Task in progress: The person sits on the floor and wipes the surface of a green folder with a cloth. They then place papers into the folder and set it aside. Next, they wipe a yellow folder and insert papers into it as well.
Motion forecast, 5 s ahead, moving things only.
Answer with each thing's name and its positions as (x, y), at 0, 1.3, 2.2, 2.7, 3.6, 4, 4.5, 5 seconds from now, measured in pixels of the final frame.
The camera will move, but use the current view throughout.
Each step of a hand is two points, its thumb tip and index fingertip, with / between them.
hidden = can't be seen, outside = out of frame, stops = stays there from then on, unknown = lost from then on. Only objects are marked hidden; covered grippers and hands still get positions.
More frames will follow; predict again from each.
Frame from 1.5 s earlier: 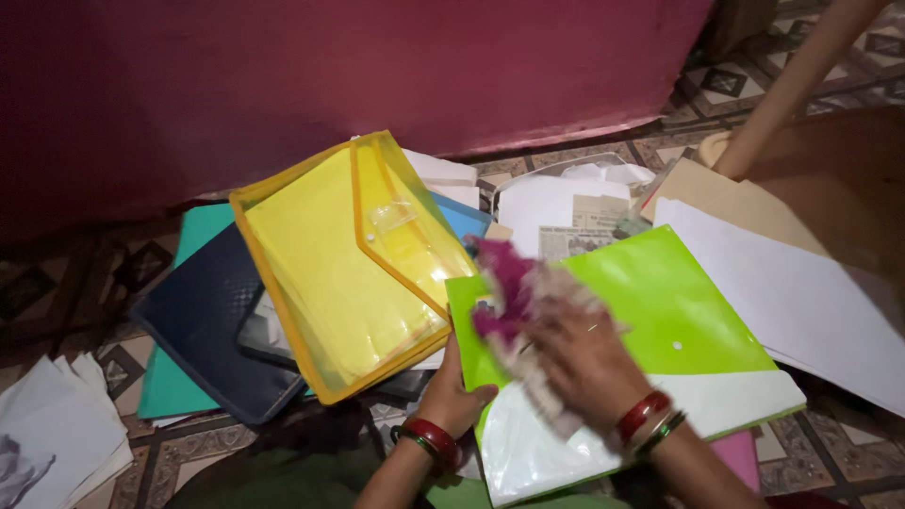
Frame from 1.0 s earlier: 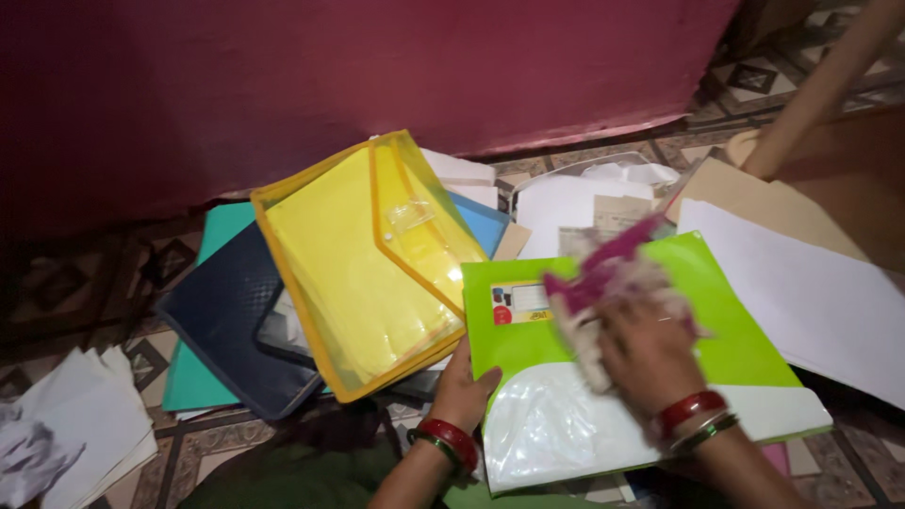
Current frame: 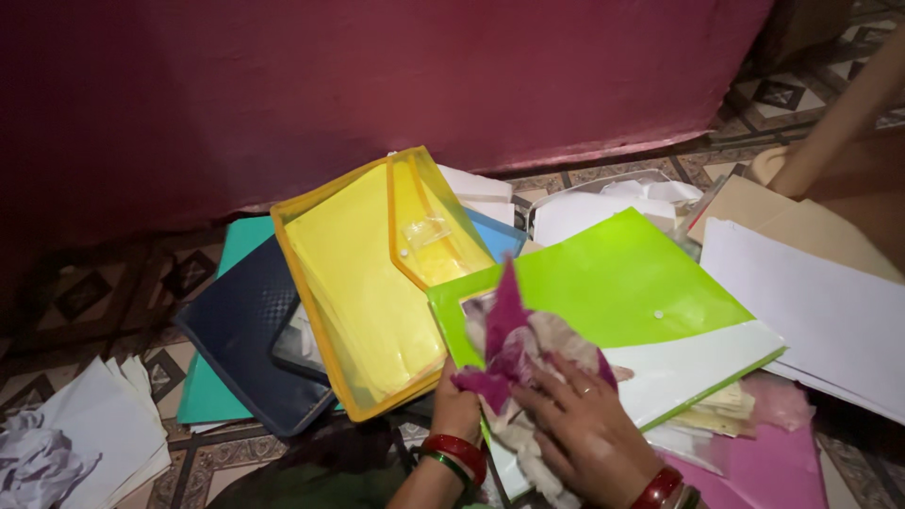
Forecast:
lime green plastic folder: (601, 336) (664, 244) (591, 280) (602, 312) (612, 328) (626, 315) (634, 319) (638, 319)
magenta and beige cloth: (526, 361) (745, 326) (828, 275) (646, 296) (679, 310) (583, 320) (557, 340) (663, 296)
left hand: (485, 376)/(479, 341) (489, 345)/(505, 339) (470, 352)/(459, 334) (514, 405)/(516, 381) (518, 408)/(507, 354) (520, 396)/(509, 363) (511, 388)/(497, 357) (520, 396)/(503, 355)
right hand: (548, 429)/(530, 385) (710, 297)/(710, 276) (839, 288)/(824, 278) (634, 341)/(642, 297) (639, 343)/(662, 328) (577, 357)/(582, 316) (550, 399)/(547, 343) (630, 340)/(649, 306)

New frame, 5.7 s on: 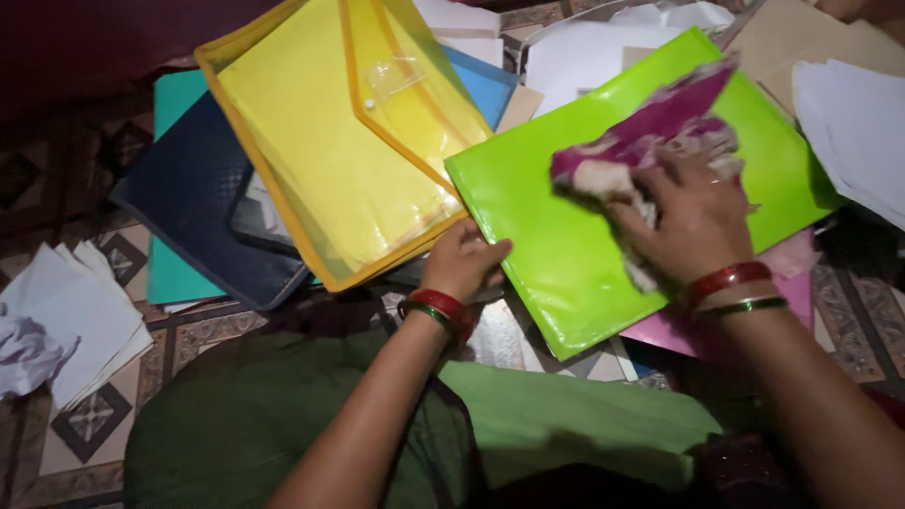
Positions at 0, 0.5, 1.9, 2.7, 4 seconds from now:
lime green plastic folder: (636, 191) (677, 235) (556, 188) (589, 183) (570, 81)
magenta and beige cloth: (658, 156) (658, 147) (666, 152) (676, 155) (706, 222)
left hand: (508, 241)/(501, 229) (529, 281)/(529, 255) (426, 217)/(426, 200) (491, 230)/(489, 218) (487, 209)/(481, 186)
right hand: (611, 212)/(631, 178) (633, 207)/(652, 155) (640, 207)/(661, 166) (652, 212)/(680, 163) (737, 106)/(691, 119)

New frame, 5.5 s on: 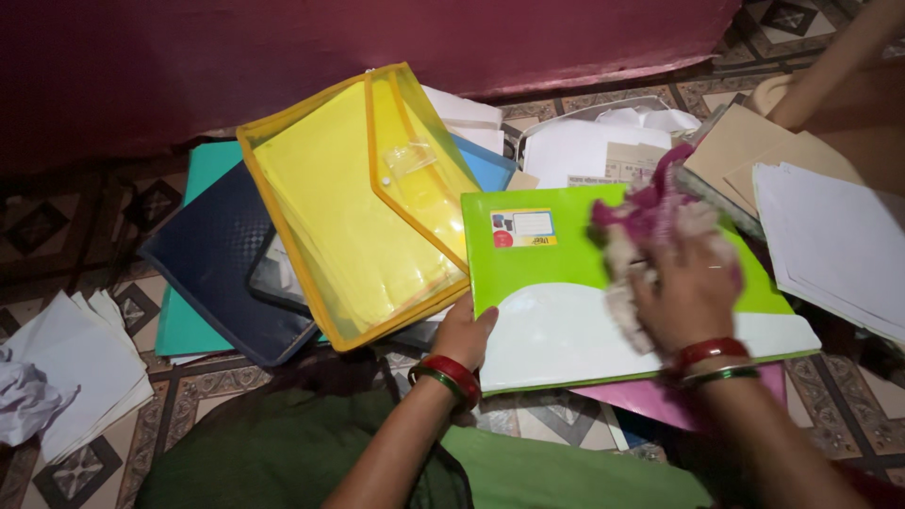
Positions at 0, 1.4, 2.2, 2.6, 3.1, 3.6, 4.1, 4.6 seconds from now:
lime green plastic folder: (622, 290) (584, 278) (567, 203) (549, 219) (564, 238) stops
magenta and beige cloth: (662, 238) (669, 252) (380, 186) (363, 222) stops
stack of white paper sheets: (834, 247) (834, 247) (834, 247) (834, 247) (834, 247) outside outside outside
left hand: (497, 309)/(494, 291) (483, 294)/(478, 286) (470, 280)/(474, 276) (503, 283)/(508, 308) (580, 369)/(579, 313) (571, 370)/(579, 332) (566, 365)/(576, 329) (560, 360)/(569, 327)
right hand: (633, 268)/(658, 208) (663, 308)/(672, 262) (403, 217)/(392, 155) (526, 288)/(533, 243) (702, 275)/(716, 248) (840, 288)/(825, 278) (826, 267)/(810, 267) (821, 282)/(816, 278)

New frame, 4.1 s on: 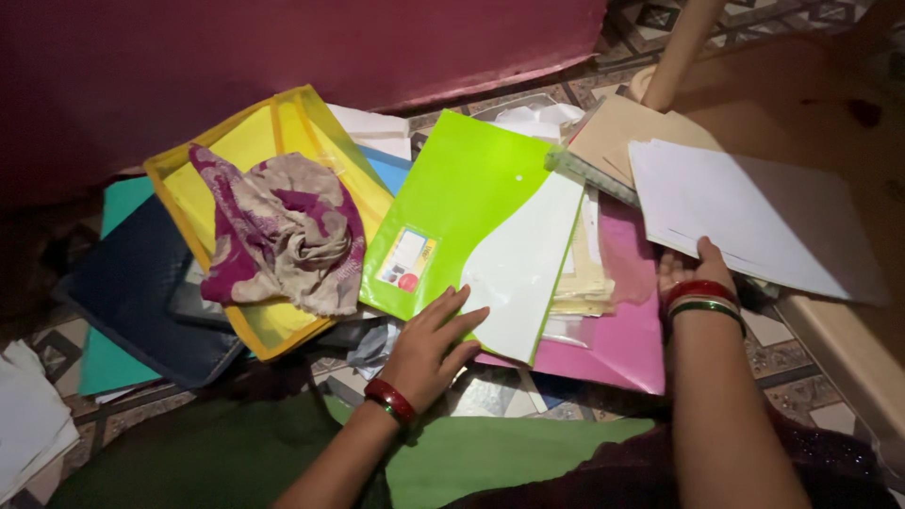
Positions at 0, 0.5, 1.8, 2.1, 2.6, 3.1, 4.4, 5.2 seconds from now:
lime green plastic folder: (474, 233) (474, 233) (461, 230) (457, 218) (461, 233) (482, 235) (438, 227) (429, 239)
stack of white paper sheets: (747, 215) (742, 233) (584, 253) (599, 257) (597, 253) (698, 188) (686, 218) (604, 301)
left hand: (474, 347)/(481, 314) (469, 344)/(475, 313) (477, 341)/(450, 302) (479, 338)/(459, 323) (534, 303)/(488, 281) (620, 382)/(601, 308) (535, 373)/(524, 307) (500, 371)/(506, 319)
right hand: (704, 235)/(694, 237) (699, 248)/(697, 245) (620, 280)/(619, 266) (631, 269)/(628, 239) (645, 265)/(661, 260) (726, 243)/(709, 254) (728, 257)/(713, 257) (661, 289)/(652, 278)

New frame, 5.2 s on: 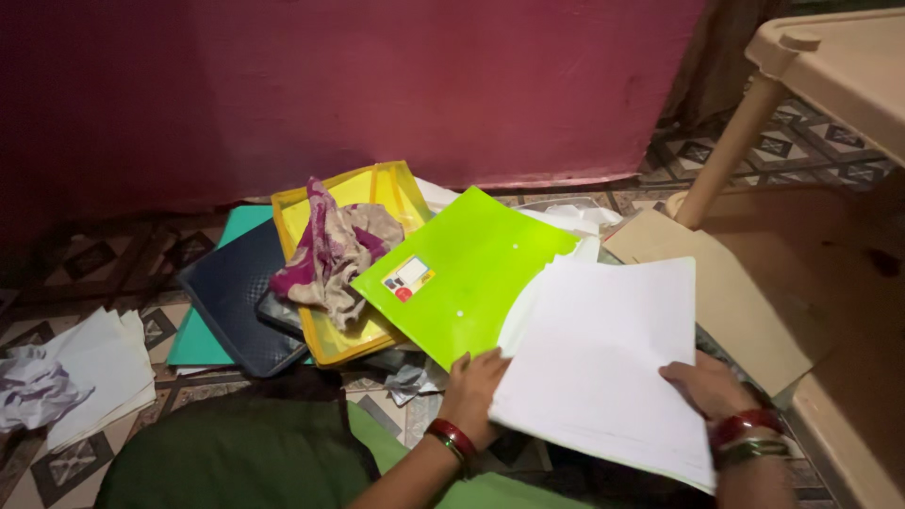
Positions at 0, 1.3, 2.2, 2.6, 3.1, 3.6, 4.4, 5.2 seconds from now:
lime green plastic folder: (467, 283) (462, 273) (461, 280) (457, 271) (463, 272) (457, 277) (453, 277) (443, 284)
stack of white paper sheets: (605, 361) (610, 355) (596, 349) (632, 389) (592, 331) (584, 334) (578, 311) (567, 334)
left hand: (505, 406)/(518, 360) (477, 342)/(488, 304) (472, 348)/(489, 310) (467, 349)/(486, 306) (477, 352)/(497, 315) (460, 360)/(474, 343) (474, 353)/(473, 342) (483, 364)/(474, 362)
right hand: (661, 365)/(657, 357) (671, 357)/(666, 352) (664, 354)/(661, 361) (692, 372)/(689, 379) (666, 343)/(659, 349) (624, 347)/(635, 345) (600, 350)/(606, 333) (592, 363)/(594, 358)

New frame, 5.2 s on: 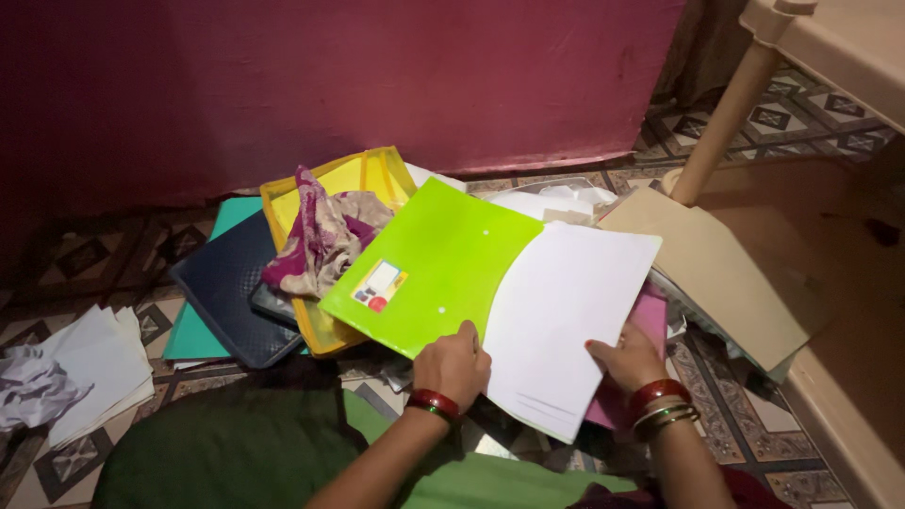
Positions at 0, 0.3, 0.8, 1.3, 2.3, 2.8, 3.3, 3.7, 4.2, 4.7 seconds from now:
lime green plastic folder: (436, 271) (439, 266) (453, 278) (482, 295) (498, 287) (519, 268) (580, 264) (570, 261) (525, 271) (516, 270)
stack of white paper sheets: (563, 318) (559, 319) (554, 330) (586, 362) (557, 366) (580, 340) (598, 328) (616, 311) (606, 303) (595, 307)
left hand: (478, 350)/(469, 348) (466, 324)/(458, 298) (486, 323)/(489, 320) (514, 330)/(516, 325) (527, 310)/(535, 306) (530, 297)/(547, 278) (476, 316)/(473, 310) (504, 324)/(500, 320) (551, 360)/(537, 323) (530, 329)/(514, 285)
right hand: (588, 346)/(591, 341) (582, 354)/(580, 346) (570, 356)/(568, 340) (642, 313)/(641, 320) (608, 318)/(616, 300) (611, 321)/(615, 305) (620, 318)/(612, 315) (569, 340)/(566, 336) (572, 338)/(571, 324) (566, 343)/(568, 325)

